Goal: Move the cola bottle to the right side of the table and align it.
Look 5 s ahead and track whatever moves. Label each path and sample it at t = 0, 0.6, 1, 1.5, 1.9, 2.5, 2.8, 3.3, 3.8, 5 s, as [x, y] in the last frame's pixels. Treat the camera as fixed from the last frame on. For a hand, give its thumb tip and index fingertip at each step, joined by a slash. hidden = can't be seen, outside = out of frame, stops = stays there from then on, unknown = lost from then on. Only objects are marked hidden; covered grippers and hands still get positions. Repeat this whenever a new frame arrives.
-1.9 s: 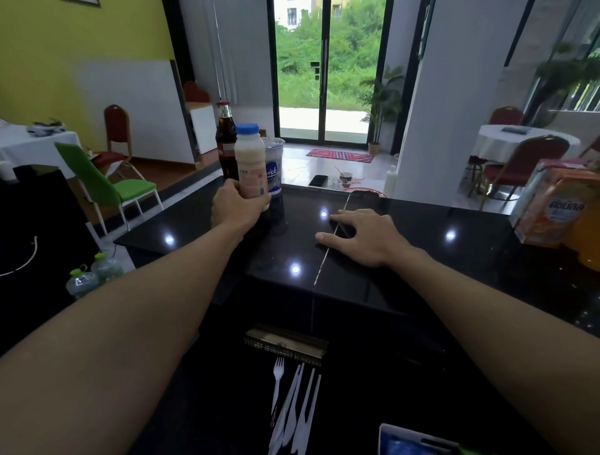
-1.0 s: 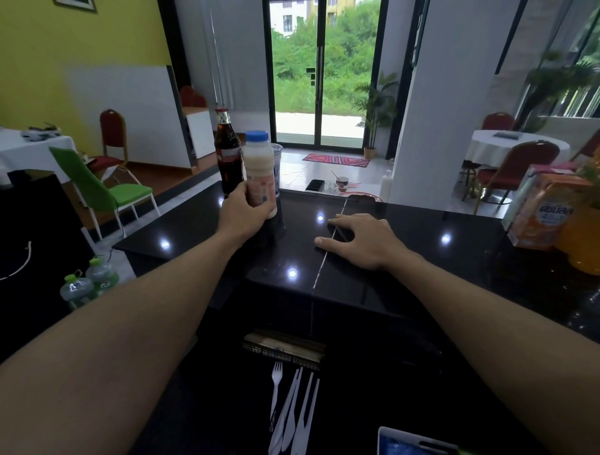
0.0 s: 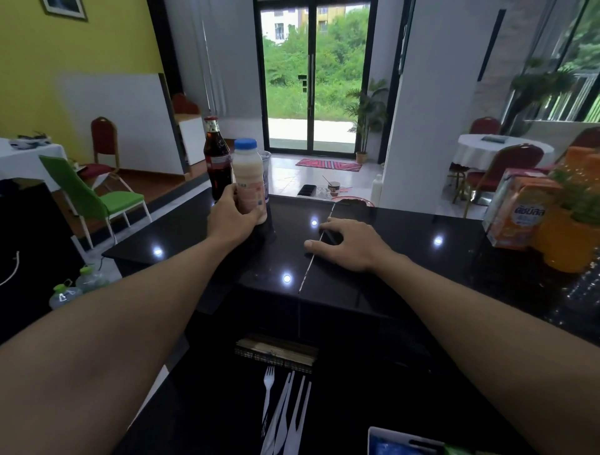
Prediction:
milk bottle with blue cap: [249, 181] [317, 187] [390, 191] [447, 188] [450, 187] [471, 185] stops
left hand: [263, 207]/[243, 187] [329, 216]/[310, 193] [397, 221]/[377, 195] [452, 220]/[432, 190] [459, 219]/[434, 194] [468, 217]/[452, 199] [478, 217]/[455, 201] [475, 215]/[462, 204] [471, 215]/[457, 205] [360, 224]/[353, 214]
right hand: [306, 243]/[319, 227] [393, 251]/[401, 229] [484, 279]/[482, 251] [490, 282]/[481, 250] [488, 280]/[482, 250] [488, 278]/[483, 250] [486, 279]/[484, 251] [487, 279]/[483, 251] [486, 278]/[484, 250] [415, 255]/[423, 233]

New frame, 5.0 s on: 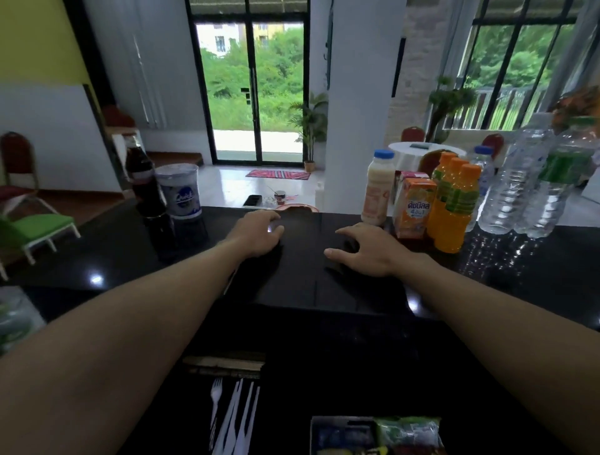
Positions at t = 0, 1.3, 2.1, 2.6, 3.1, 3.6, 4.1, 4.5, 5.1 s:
white and blue yogurt cup: [181, 191] [178, 189] [206, 202] [222, 206] [261, 209] [313, 201] [328, 195] [333, 195] [336, 195]
left hand: [282, 228]/[277, 219] [191, 199]/[170, 173] [213, 195]/[188, 175] [224, 223]/[199, 180] [274, 227]/[246, 205] [322, 219]/[298, 195] [339, 217]/[314, 195] [341, 218]/[316, 202] [338, 220]/[320, 207]
right hand: [326, 251]/[337, 231] [246, 255]/[260, 233] [246, 255]/[261, 235] [265, 260]/[275, 237] [337, 256]/[345, 239] [358, 262]/[359, 240] stops

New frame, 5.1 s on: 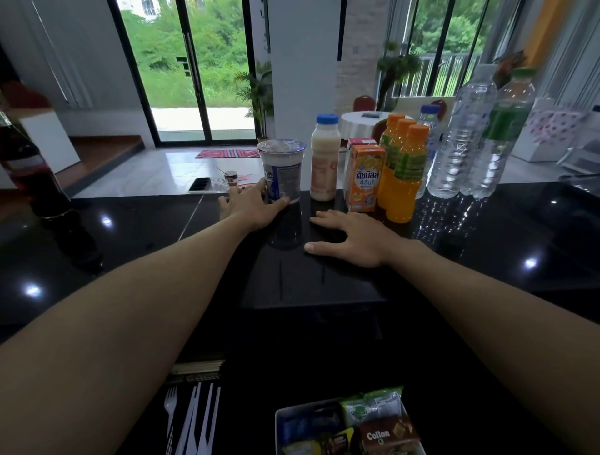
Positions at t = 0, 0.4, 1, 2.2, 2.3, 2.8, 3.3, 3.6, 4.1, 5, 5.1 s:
glass cola bottle: [27, 166] [27, 166] [27, 166] [27, 166] [27, 166] [23, 165] [52, 164] [69, 170] [117, 171] [225, 158] [226, 158]
left hand: [287, 198]/[268, 186] [289, 198]/[265, 180] [278, 201]/[259, 186] [96, 234]/[94, 223] [92, 232]/[88, 221] [57, 203]/outside [85, 197]/[44, 192] [103, 202]/[42, 192] [148, 207]/[117, 197] [245, 195]/[225, 183] [243, 199]/[228, 184]
right hand: [306, 244]/[309, 216] [307, 244]/[309, 216] [307, 243]/[310, 218] [115, 262]/[139, 228] [115, 262]/[138, 228] [115, 263]/[138, 229] [113, 261]/[137, 229] [114, 263]/[141, 233] [200, 252]/[215, 225] [273, 246]/[276, 220] [273, 246]/[277, 220]

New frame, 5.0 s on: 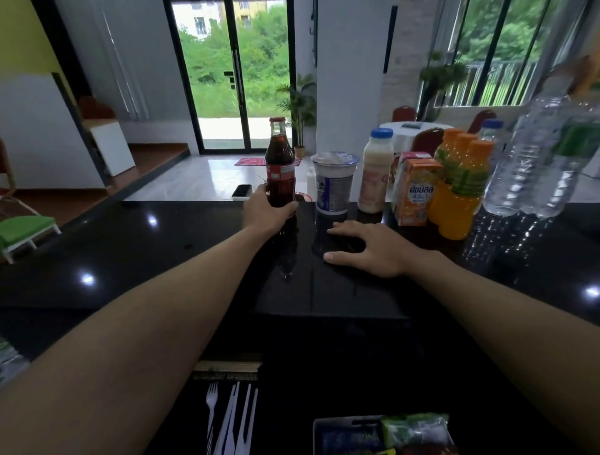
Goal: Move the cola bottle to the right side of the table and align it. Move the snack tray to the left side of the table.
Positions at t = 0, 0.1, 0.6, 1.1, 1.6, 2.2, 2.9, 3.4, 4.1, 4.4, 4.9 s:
glass cola bottle: [280, 169] [281, 168] [294, 164] [293, 163] [292, 163] [293, 165] [292, 175] stops
white tray of snacks: [383, 439] [383, 439] [383, 439] [383, 439] [383, 439] [383, 439] [383, 439] [383, 439] [383, 439] [383, 439] outside
left hand: [296, 204]/[277, 192] [294, 208]/[280, 193] [306, 202]/[288, 185] [302, 202]/[290, 184] [303, 202]/[288, 185] [303, 209]/[283, 188] [323, 231]/[312, 225] [350, 254]/[341, 257] [339, 403]/[331, 400] outside/[299, 435] outside
right hand: [327, 256]/[326, 229] [326, 255]/[327, 230] [327, 254]/[327, 229] [326, 254]/[327, 230] [326, 255]/[328, 230] [326, 254]/[328, 230] [364, 246]/[369, 229] [409, 286]/[404, 259] [421, 432]/[410, 394] outside/[457, 415] outside

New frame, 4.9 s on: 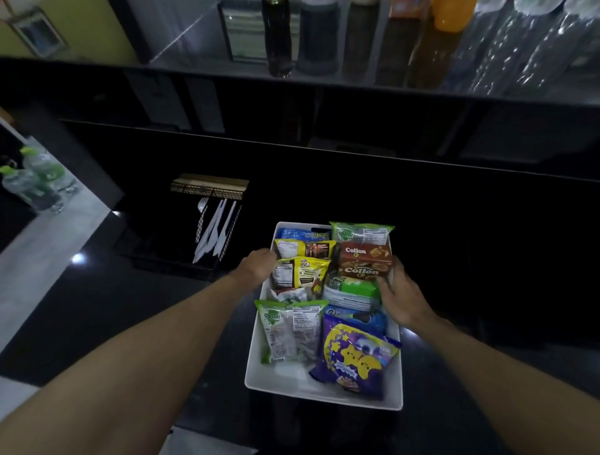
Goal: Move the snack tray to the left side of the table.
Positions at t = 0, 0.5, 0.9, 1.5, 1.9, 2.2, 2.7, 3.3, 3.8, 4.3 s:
white tray of snacks: [326, 308] [326, 308] [293, 293] [142, 283] [24, 245] outside [95, 89] [166, 69] [160, 56] [136, 41]
left hand: [273, 256]/[273, 260] [273, 254]/[271, 270] [220, 254]/[223, 265] outside outside outside outside outside outside outside
right hand: [377, 278]/[384, 258] [382, 270]/[379, 258] [344, 246]/[339, 237] [155, 209]/[150, 204] [12, 137]/[23, 147] outside/[9, 62] outside outside outside outside

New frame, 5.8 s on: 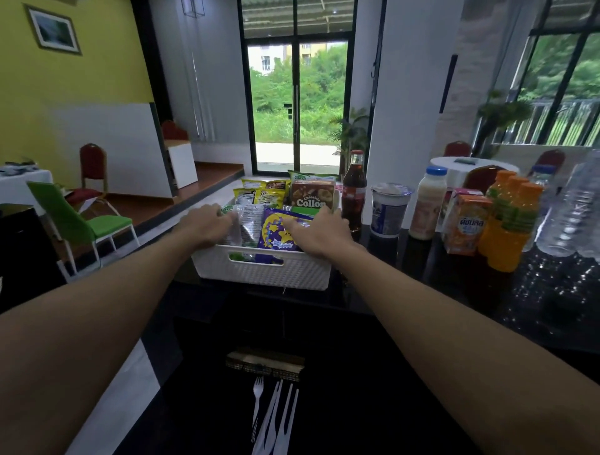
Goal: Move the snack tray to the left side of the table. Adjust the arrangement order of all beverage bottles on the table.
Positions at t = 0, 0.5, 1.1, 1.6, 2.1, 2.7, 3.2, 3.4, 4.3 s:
white tray of snacks: [273, 233] [270, 230] [265, 232] [265, 231] [265, 232] [250, 224] stops
left hand: [236, 208]/[220, 217] [221, 200]/[213, 213] [225, 214]/[210, 209] [225, 213]/[213, 213] [235, 201]/[215, 194] [337, 203]/[323, 190] [472, 248]/[449, 239] [485, 265]/[469, 259] [468, 266]/[448, 254]
right hand: [284, 218]/[327, 206] [265, 224]/[312, 229] [261, 223]/[302, 235] [264, 220]/[305, 225] [279, 211]/[317, 201] [382, 224]/[401, 207] [538, 253]/[532, 237] [571, 267]/[577, 251] [590, 238]/outside

